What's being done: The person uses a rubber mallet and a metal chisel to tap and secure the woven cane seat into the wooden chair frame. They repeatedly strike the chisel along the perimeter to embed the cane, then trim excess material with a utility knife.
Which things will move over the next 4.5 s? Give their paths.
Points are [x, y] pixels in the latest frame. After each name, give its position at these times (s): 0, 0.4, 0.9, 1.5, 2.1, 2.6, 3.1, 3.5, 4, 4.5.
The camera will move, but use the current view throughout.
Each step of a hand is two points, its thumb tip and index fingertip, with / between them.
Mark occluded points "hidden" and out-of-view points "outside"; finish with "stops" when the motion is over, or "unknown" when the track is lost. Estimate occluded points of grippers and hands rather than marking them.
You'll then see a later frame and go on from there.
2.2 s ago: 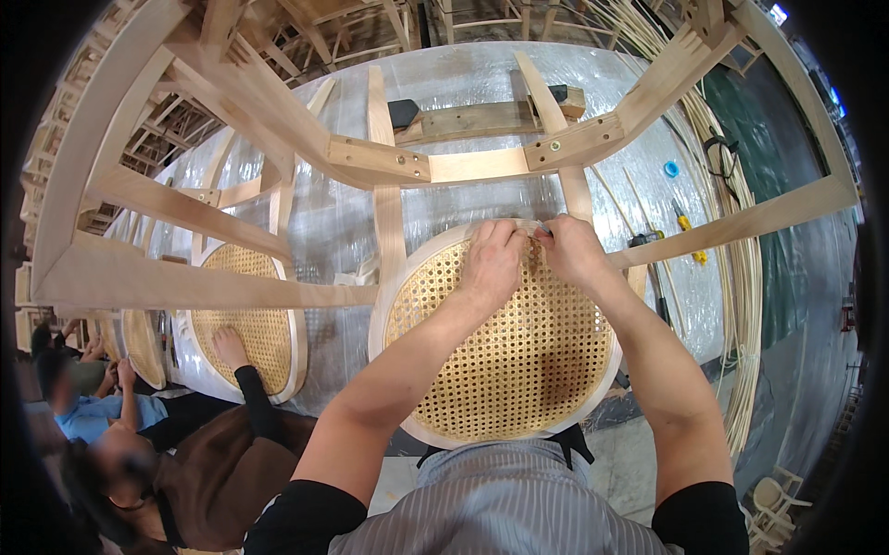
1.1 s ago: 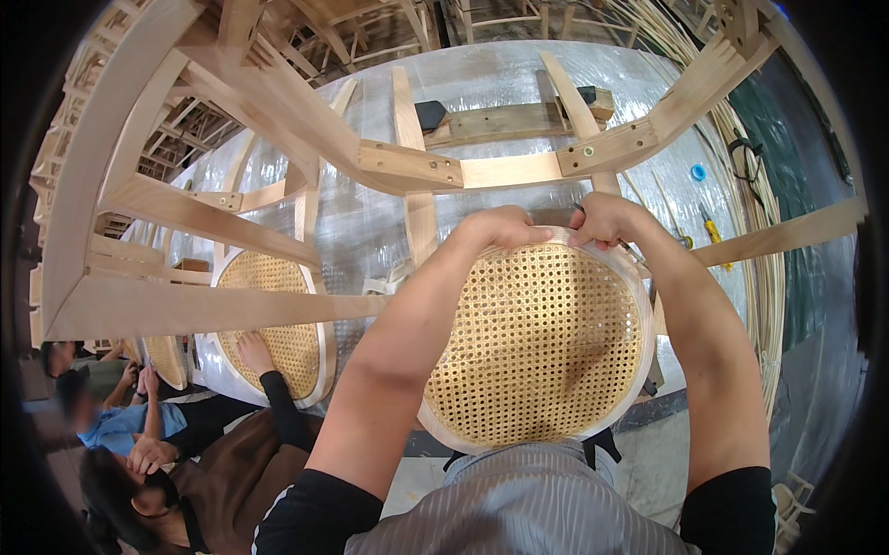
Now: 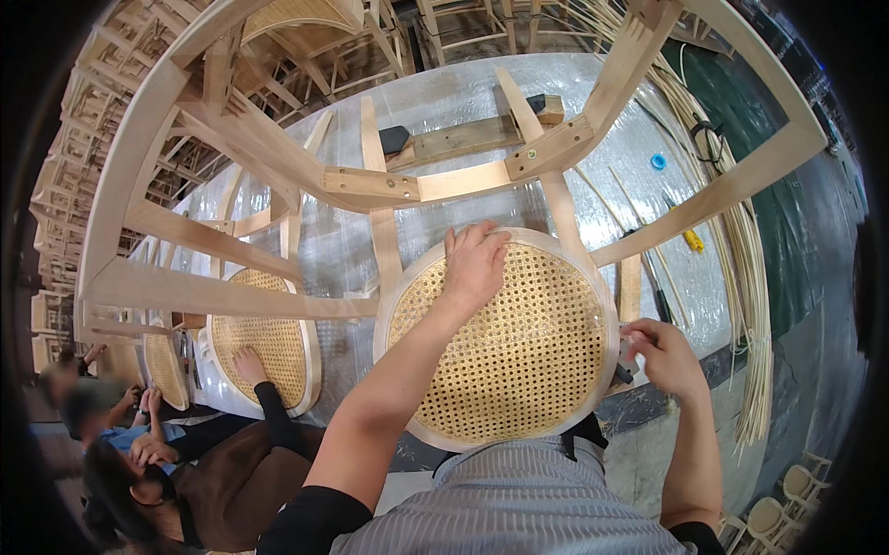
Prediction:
rubber mallet with black handle: [651, 275] [651, 275] [651, 275] [651, 275] [651, 275] [651, 275] [651, 275] [651, 272] [606, 317] [552, 249]
small metal chisel tool: [632, 337] [687, 259] stops
left hand: [500, 249]/[507, 236] [495, 246]/[499, 239] [489, 244]/[471, 249] [495, 234]/[493, 222] [496, 254]/[508, 241] [501, 250]/[511, 240] [493, 244]/[501, 231] [501, 237]/[483, 239] [487, 238]/[469, 243] [475, 223]/[464, 234]
right hand: [634, 334]/[626, 331] [683, 260]/[681, 255] [637, 288]/[635, 276] [523, 233]/[520, 231] [535, 255]/[527, 243] [534, 260]/[524, 241] [555, 277]/[550, 258] [660, 304]/[669, 295] [624, 356]/[624, 345] [579, 296]/[574, 271]

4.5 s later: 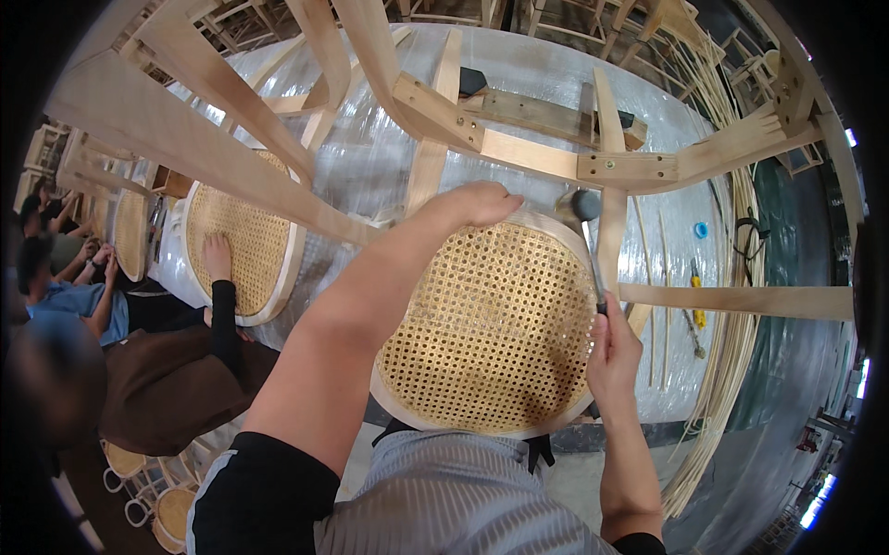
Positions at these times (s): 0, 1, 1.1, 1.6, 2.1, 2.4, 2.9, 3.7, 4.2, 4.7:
rubber mallet with black handle: [594, 264] [623, 270] [613, 281] [627, 270] [616, 282] [605, 268] [609, 269] [665, 371] [658, 341] [659, 341]
right hand: [598, 320]/[602, 295] [616, 323]/[622, 294] [614, 321]/[622, 293] [623, 323]/[628, 294] [625, 325]/[628, 302] [618, 316]/[621, 291] [612, 306]/[616, 279] [655, 398]/[650, 403] [652, 357]/[652, 366] [652, 360]/[652, 368]

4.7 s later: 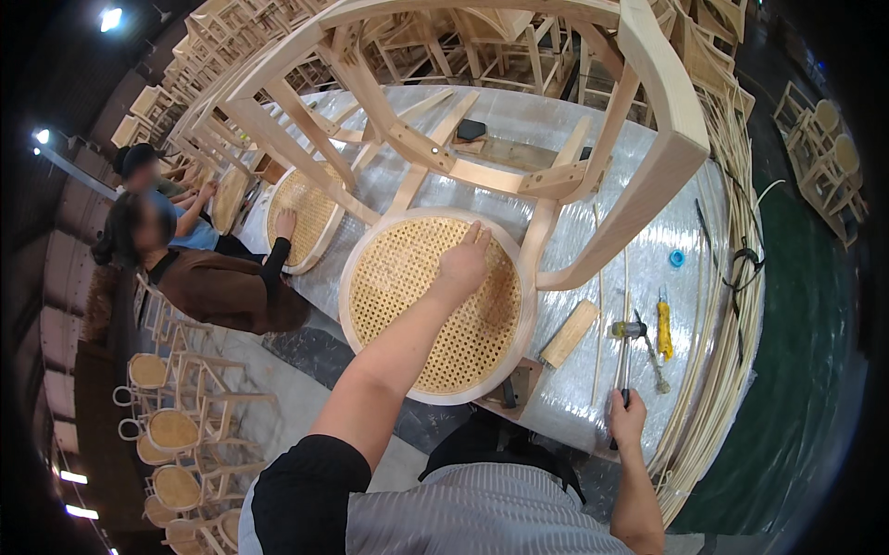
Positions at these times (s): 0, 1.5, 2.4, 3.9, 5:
rubber mallet with black handle: [624, 370] [527, 249] [523, 258] [523, 244] [531, 252]
left hand: [473, 264]/[486, 228] [464, 202]/[459, 217] stops
right hand: [614, 390]/[615, 401] [534, 283]/[532, 253] [540, 287]/[539, 260] [536, 288]/[535, 258] [545, 293]/[545, 265]

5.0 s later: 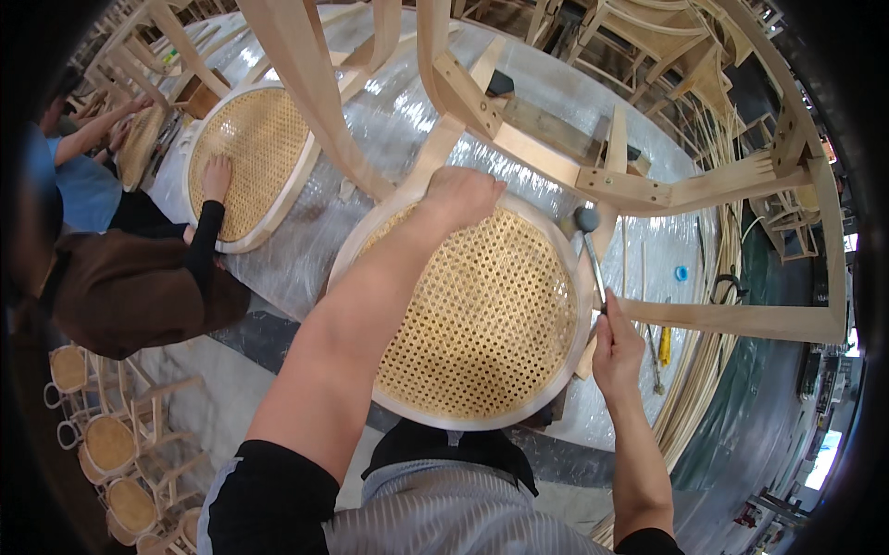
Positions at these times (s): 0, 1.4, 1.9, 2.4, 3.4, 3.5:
rubber mallet with black handle: [596, 271] [597, 270] [592, 280] [588, 278] [620, 302] [624, 311]
left hand: [507, 181]/[488, 191] [504, 184]/[486, 193] [508, 183]/[489, 191] [506, 185]/[487, 194] [503, 223]/[506, 212] [509, 247]/[517, 233]
right hand: [606, 320]/[613, 291] [602, 322]/[610, 290] [602, 329]/[609, 298] [603, 322]/[608, 295] [617, 344]/[625, 314] [620, 350]/[628, 321]

